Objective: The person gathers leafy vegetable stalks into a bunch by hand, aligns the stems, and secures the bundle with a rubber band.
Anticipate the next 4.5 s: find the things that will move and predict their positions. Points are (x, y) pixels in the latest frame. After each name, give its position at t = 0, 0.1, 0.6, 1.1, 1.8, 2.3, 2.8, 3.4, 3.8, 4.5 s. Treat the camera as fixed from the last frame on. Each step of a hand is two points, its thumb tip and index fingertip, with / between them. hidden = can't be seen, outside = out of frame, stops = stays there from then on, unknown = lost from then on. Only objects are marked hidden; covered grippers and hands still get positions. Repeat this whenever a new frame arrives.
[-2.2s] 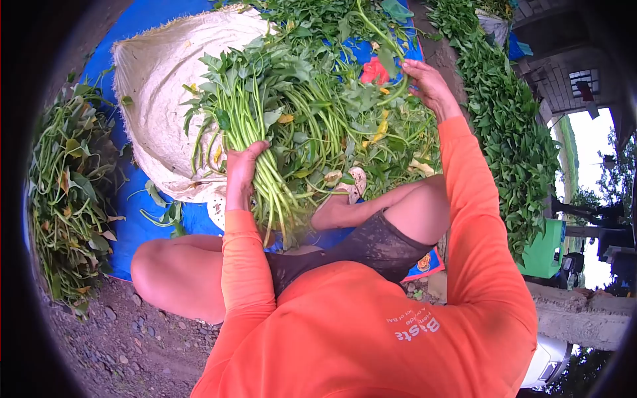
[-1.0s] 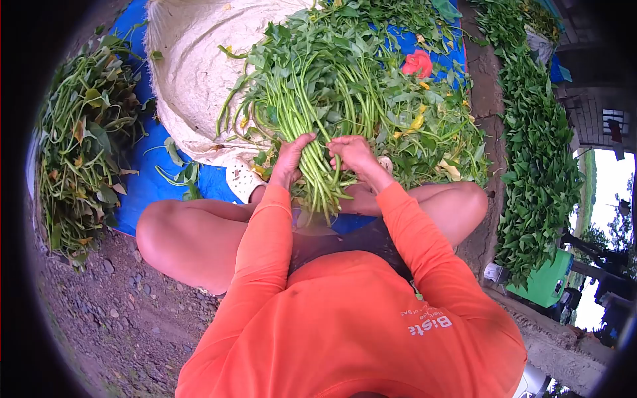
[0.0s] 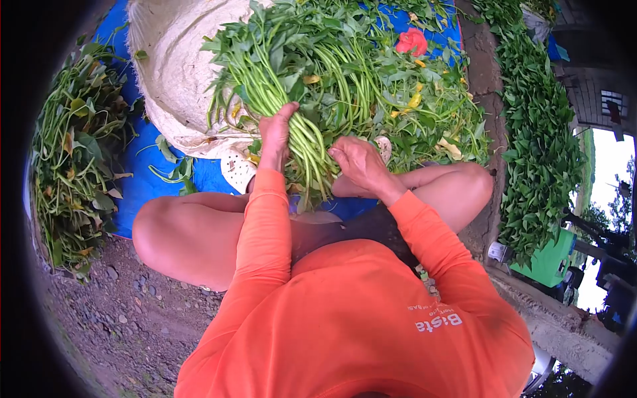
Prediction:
bunch of leafy green stalks: (269, 101) (258, 93) (225, 95) (226, 84) (249, 75) (283, 98) (289, 113) (283, 113) (287, 116) (280, 93)
single leafy green stalk: hidden hidden hidden (361, 71) outside (314, 48) (310, 113) hidden hidden hidden
single leafy green stalk: hidden hidden hidden hidden hidden hidden hidden (307, 60) (305, 115) hidden
left hand: (295, 106)/(291, 105) (287, 97)/(282, 96) (249, 87)/(248, 90) (251, 82)/(246, 84) (278, 87)/(276, 89) (307, 108)/(306, 110) (305, 123)/(305, 122) (307, 123)/(307, 124) (304, 126)/(304, 126) (300, 96)/(300, 99)
right hand: (334, 152)/(340, 152) (334, 148)/(338, 148) (364, 151)/(365, 147) (360, 95)/(364, 93) (451, 35)/(449, 31) (335, 100)/(337, 94) (323, 143)/(321, 148) (351, 98)/(354, 95) (317, 143)/(321, 155) (337, 156)/(348, 161)

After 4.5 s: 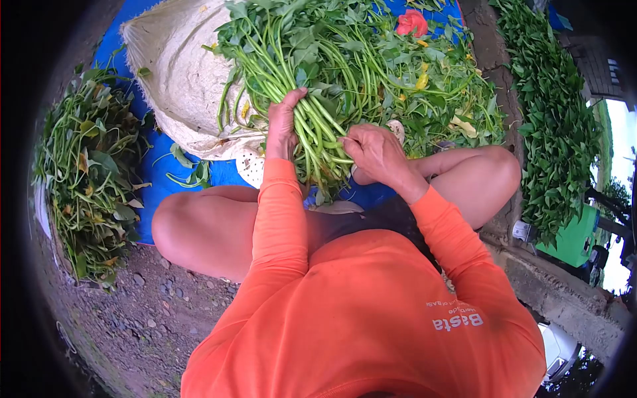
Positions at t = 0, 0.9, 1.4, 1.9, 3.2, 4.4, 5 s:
bunch of leafy green stalks: (281, 88) (337, 58) outside (480, 43) (385, 175) (405, 178) (408, 186)
left hand: (302, 89)/(303, 91) (332, 93)/(331, 93) (375, 46)/(366, 45) (426, 9)/outside (339, 158)/(324, 145) (409, 129)/(380, 128) (410, 168)/(383, 162)
right hand: (344, 142)/(356, 146) (379, 146)/(372, 125) (449, 137)/(458, 108) (487, 149)/(485, 132) (398, 204)/(396, 177) (411, 178)/(407, 175) (428, 145)/(425, 129)

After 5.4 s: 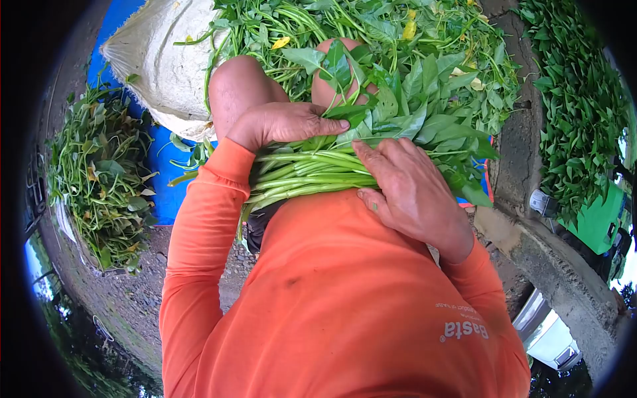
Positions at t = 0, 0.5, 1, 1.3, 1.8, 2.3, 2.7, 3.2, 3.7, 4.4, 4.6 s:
bunch of leafy green stalks: (350, 157) (345, 163) (341, 168) (342, 164) (344, 146) (326, 112) (335, 124) (334, 137) (342, 138) (358, 137) (353, 151)
left hand: (354, 125)/(343, 127) (332, 144)/(349, 125) (328, 157)/(323, 152) (346, 152)/(351, 148) (342, 144)/(351, 152) (329, 98)/(308, 83) (308, 113)/(328, 65) (309, 108)/(322, 66) (324, 136)/(310, 87) (326, 174)/(313, 105) (318, 196)/(318, 140)
right hand: (369, 192)/(361, 147) (367, 197)/(357, 168) (360, 202)/(351, 169) (358, 199)/(354, 179) (353, 184)/(340, 167) (331, 148)/(319, 126) (347, 187)/(321, 169) (304, 97)/(308, 30) (385, 107)/(342, 65) (434, 134)/(437, 96) (427, 148)/(436, 121)

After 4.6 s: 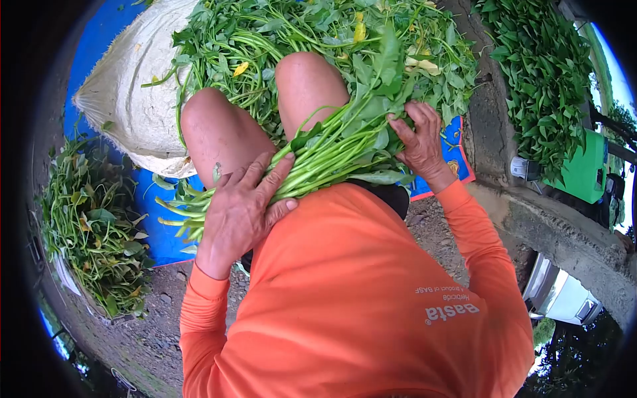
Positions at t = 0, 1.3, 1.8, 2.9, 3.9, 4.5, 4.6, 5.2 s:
bunch of leafy green stalks: (320, 157) (258, 190) (256, 162) (281, 117) (295, 213) (280, 199) (280, 197) (286, 191)
left hand: (295, 204)/(286, 153) (227, 219)/(213, 190) (211, 179)/(207, 139) (204, 111)/(229, 85) (335, 182)/(317, 153) (325, 166)/(298, 121) (326, 164)/(302, 123) (328, 163)/(322, 126)
right hand: (392, 140)/(393, 112) (267, 211)/(246, 171) (267, 171)/(252, 147) (265, 133)/(258, 64) (392, 185)/(383, 147) (363, 115)/(344, 102) (363, 109)/(348, 97) (384, 167)/(380, 164)

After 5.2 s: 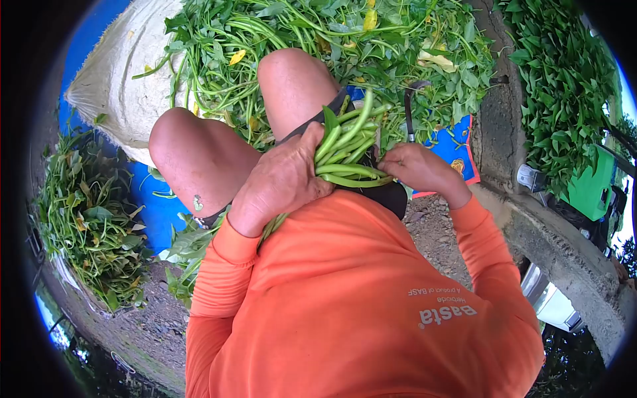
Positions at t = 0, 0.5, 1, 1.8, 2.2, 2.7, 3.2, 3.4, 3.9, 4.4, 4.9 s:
bunch of leafy green stalks: (284, 209) (278, 208) (285, 208) (261, 204) (257, 210) (269, 205) (276, 160) (314, 153) (358, 141) (360, 157) (303, 171)
curved dark sickle: (409, 115) (409, 115) (409, 115) (409, 115) (409, 115) (412, 111) (413, 108) (406, 121) (479, 117) (414, 122) (390, 114)
left hand: (329, 178)/(324, 138) (332, 179)/(306, 143) (334, 183)/(299, 159) (303, 187)/(309, 155) (313, 179)/(296, 119) (314, 188)/(318, 141) (301, 157)/(303, 129) (336, 161)/(334, 136) (387, 158)/(383, 127) (392, 170)/(400, 133) (336, 159)/(321, 130)
right hand: (389, 176)/(384, 171) (351, 170)/(344, 146) (386, 102)/(391, 83) (332, 149)/(311, 90) (257, 88)/(259, 99) (352, 79)/(329, 62) (413, 124)/(418, 125) (411, 148)/(417, 147) (477, 176)/(462, 167) (450, 166)/(443, 154) (405, 147)/(407, 141)

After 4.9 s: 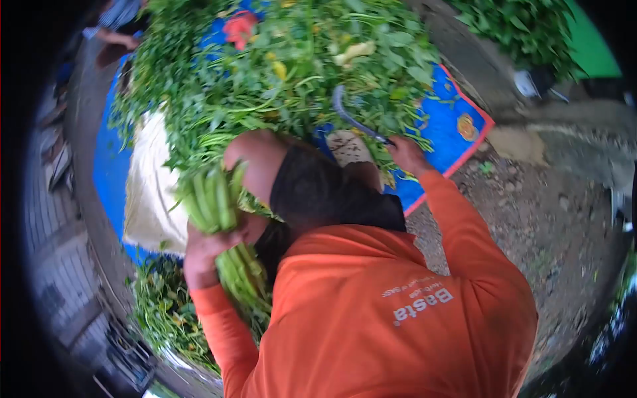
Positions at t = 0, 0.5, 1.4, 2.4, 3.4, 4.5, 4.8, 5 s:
bunch of leafy green stalks: (229, 249) (265, 242) (271, 242) (251, 256) (261, 245) (275, 238) (260, 246) (253, 253)
thin orange rubber band: hidden hidden (472, 132) (258, 188) hidden (247, 152) (258, 228) (236, 246)
left hand: (238, 234)/(238, 215) (270, 222)/(264, 202) (286, 227)/(272, 199) (260, 241)/(256, 210) (222, 194)/(249, 183) (222, 184)/(244, 209) (265, 225)/(261, 230) (241, 230)/(241, 219)
right hand: (389, 146)/(389, 139) (468, 130)/(469, 130) (468, 131)/(470, 131) (253, 190)/(256, 188) (244, 222)/(236, 198) (311, 142)/(266, 131) (259, 257)/(235, 243) (235, 248)/(209, 253)

